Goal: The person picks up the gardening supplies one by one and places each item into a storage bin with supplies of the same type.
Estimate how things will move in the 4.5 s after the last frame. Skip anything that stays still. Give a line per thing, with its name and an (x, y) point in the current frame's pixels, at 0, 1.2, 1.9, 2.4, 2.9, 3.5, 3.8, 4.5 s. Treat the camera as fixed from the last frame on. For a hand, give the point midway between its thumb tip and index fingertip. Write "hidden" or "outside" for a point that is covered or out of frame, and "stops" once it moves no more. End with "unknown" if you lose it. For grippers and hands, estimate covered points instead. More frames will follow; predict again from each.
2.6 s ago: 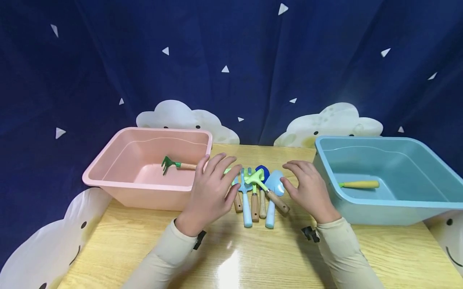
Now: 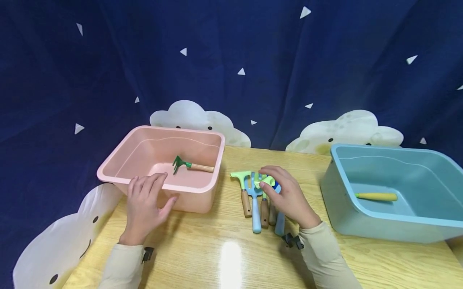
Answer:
light green toy rake with wooden handle: (265, 183) (265, 183) (265, 183) (273, 190) stops
right hand: (261, 179) (259, 182) (280, 191) (286, 203) stops

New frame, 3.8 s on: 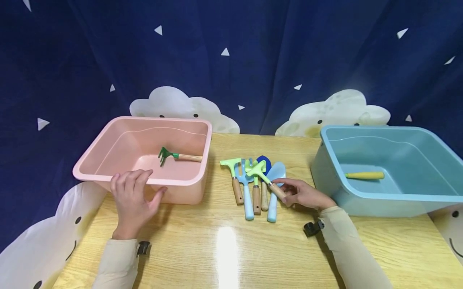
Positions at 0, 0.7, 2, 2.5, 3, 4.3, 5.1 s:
light green toy rake with wooden handle: (269, 183) (269, 183) (267, 171) (261, 159) (252, 134) (224, 112) (193, 112)
right hand: (280, 191) (280, 191) (278, 181) (271, 167) (264, 144) (239, 123) (209, 121)

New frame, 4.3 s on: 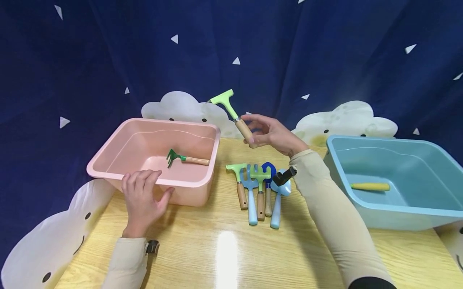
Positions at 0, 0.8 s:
light green toy rake with wooden handle: (236, 118) (204, 116)
right hand: (247, 129) (218, 126)

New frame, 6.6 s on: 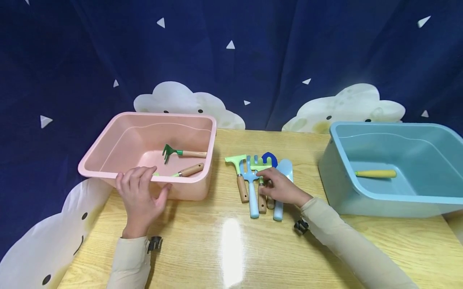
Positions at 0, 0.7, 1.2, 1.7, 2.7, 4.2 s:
dark blue toy shovel with wooden handle: (270, 166) (281, 170) stops
light blue toy shovel: (284, 173) (297, 181) (299, 187) stops
right hand: (260, 182) (265, 187) (262, 188) stops

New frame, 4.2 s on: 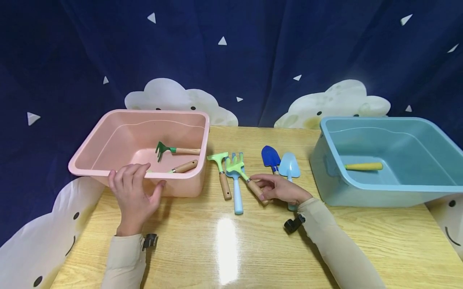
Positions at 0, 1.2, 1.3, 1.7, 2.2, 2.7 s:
light green toy fork with wooden handle: (247, 181) (247, 147) (246, 144) (232, 130) (212, 118) (190, 108)
right hand: (256, 187) (256, 156) (254, 153) (242, 139) (222, 127) (202, 117)

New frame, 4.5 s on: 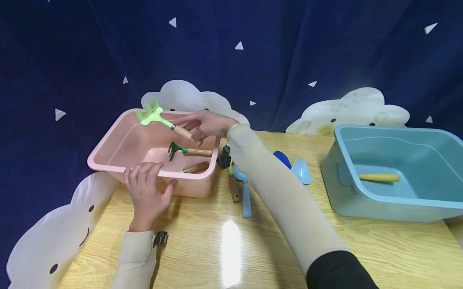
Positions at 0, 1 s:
light green toy fork with wooden handle: (173, 127) (167, 165)
right hand: (185, 132) (219, 112)

